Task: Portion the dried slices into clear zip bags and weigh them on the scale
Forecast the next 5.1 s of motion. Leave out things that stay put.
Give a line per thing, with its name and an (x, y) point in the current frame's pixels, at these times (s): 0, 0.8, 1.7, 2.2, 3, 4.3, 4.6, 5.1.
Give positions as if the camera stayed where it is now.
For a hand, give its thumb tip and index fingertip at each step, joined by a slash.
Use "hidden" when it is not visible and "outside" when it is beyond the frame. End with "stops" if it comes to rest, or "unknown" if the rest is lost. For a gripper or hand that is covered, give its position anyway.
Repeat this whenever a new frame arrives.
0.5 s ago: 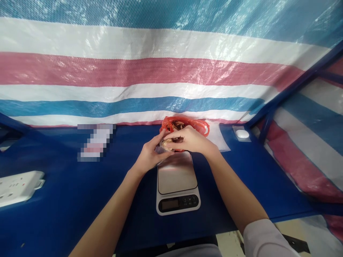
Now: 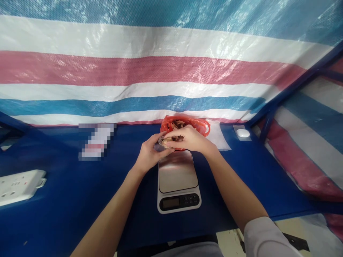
left hand: (174, 150)/(167, 132) (170, 148)/(161, 128) (172, 152)/(165, 128) (171, 148)/(165, 129) (169, 145)/(164, 128) (168, 146)/(163, 130) stops

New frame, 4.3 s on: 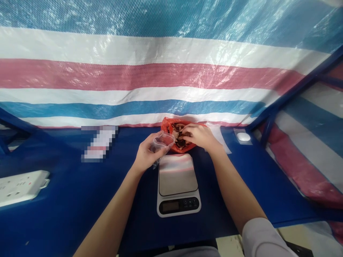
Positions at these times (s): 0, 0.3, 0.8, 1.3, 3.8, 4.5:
clear zip bag: (161, 146) (160, 146) (160, 145) (161, 144) (163, 145) (181, 164)
handful of dried slices: hidden (182, 131) (177, 132) (178, 130) (167, 143) hidden
left hand: (168, 149)/(164, 133) (166, 147)/(162, 132) (166, 147)/(162, 133) (168, 145)/(164, 132) (174, 151)/(169, 131) (172, 174)/(171, 152)
right hand: (183, 137)/(182, 134) (183, 131)/(181, 129) (179, 130)/(179, 131) (182, 128)/(180, 129) (169, 141)/(169, 145) (198, 163)/(196, 160)

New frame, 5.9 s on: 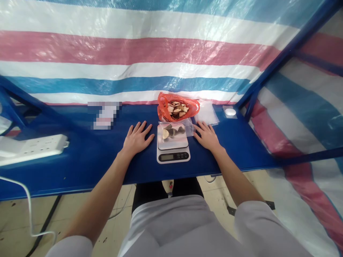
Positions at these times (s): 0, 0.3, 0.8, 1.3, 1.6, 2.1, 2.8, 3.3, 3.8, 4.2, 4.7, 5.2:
clear zip bag: (175, 131) (175, 131) (175, 131) (175, 131) (175, 131) (175, 131) (176, 131) (173, 127) (172, 123) (173, 123) (173, 125) (171, 126)

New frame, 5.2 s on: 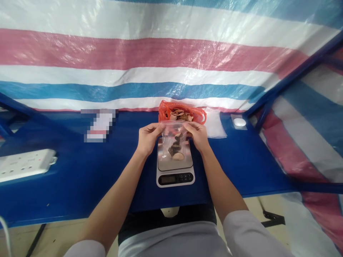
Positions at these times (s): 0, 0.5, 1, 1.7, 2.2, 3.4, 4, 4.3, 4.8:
clear zip bag: (174, 141) (175, 142) (176, 142) (176, 144) (176, 144) (177, 147) stops
left hand: (165, 126)/(165, 128) (164, 126)/(163, 127) (165, 125)/(163, 127) (166, 126)/(165, 128) (166, 127)/(164, 129) (172, 131)/(170, 130) (179, 131)/(177, 129) stops
right hand: (184, 123)/(183, 126) (184, 124)/(184, 126) (185, 123)/(184, 125) (186, 125)/(185, 127) (185, 126)/(185, 127) (182, 128)/(181, 129) (183, 128)/(182, 128) (182, 130)/(181, 129) (182, 131)/(181, 131)

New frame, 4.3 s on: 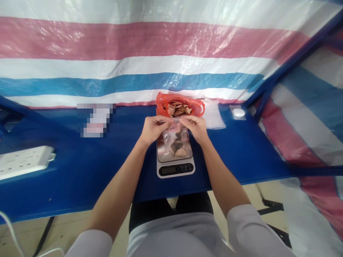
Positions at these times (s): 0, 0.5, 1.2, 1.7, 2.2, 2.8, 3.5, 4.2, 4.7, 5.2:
clear zip bag: (175, 139) (175, 141) (176, 138) (176, 139) (178, 139) (176, 139) (171, 139) (171, 139) (172, 137) (149, 130)
left hand: (175, 122)/(173, 121) (176, 123)/(173, 122) (171, 121)/(169, 121) (172, 121)/(170, 122) (174, 121)/(172, 121) (174, 122)/(172, 121) (173, 123)/(171, 122) (170, 121)/(170, 121) (164, 117)/(167, 125) (138, 109)/(142, 120)
right hand: (179, 120)/(178, 121) (179, 121)/(179, 122) (180, 118)/(181, 120) (180, 120)/(180, 123) (178, 121)/(179, 122) (177, 122)/(177, 123) (178, 122)/(177, 122) (179, 120)/(179, 121) (180, 119)/(179, 121) (155, 116)/(153, 114)

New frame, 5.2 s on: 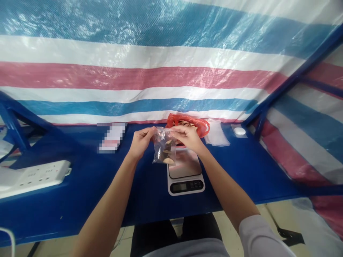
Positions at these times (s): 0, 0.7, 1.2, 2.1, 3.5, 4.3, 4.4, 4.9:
clear zip bag: (165, 146) (146, 130) (145, 130) stops
left hand: (157, 128)/(157, 137) (149, 139)/(151, 136) (146, 139)/(149, 136) (140, 137)/(143, 131) (164, 145)/(162, 137) stops
right hand: (170, 134)/(168, 131) (151, 118)/(149, 123) (150, 126)/(146, 126) (144, 135)/(146, 129) (210, 145)/(209, 137) (210, 145)/(208, 139) (210, 145)/(208, 139) (212, 142)/(208, 139)

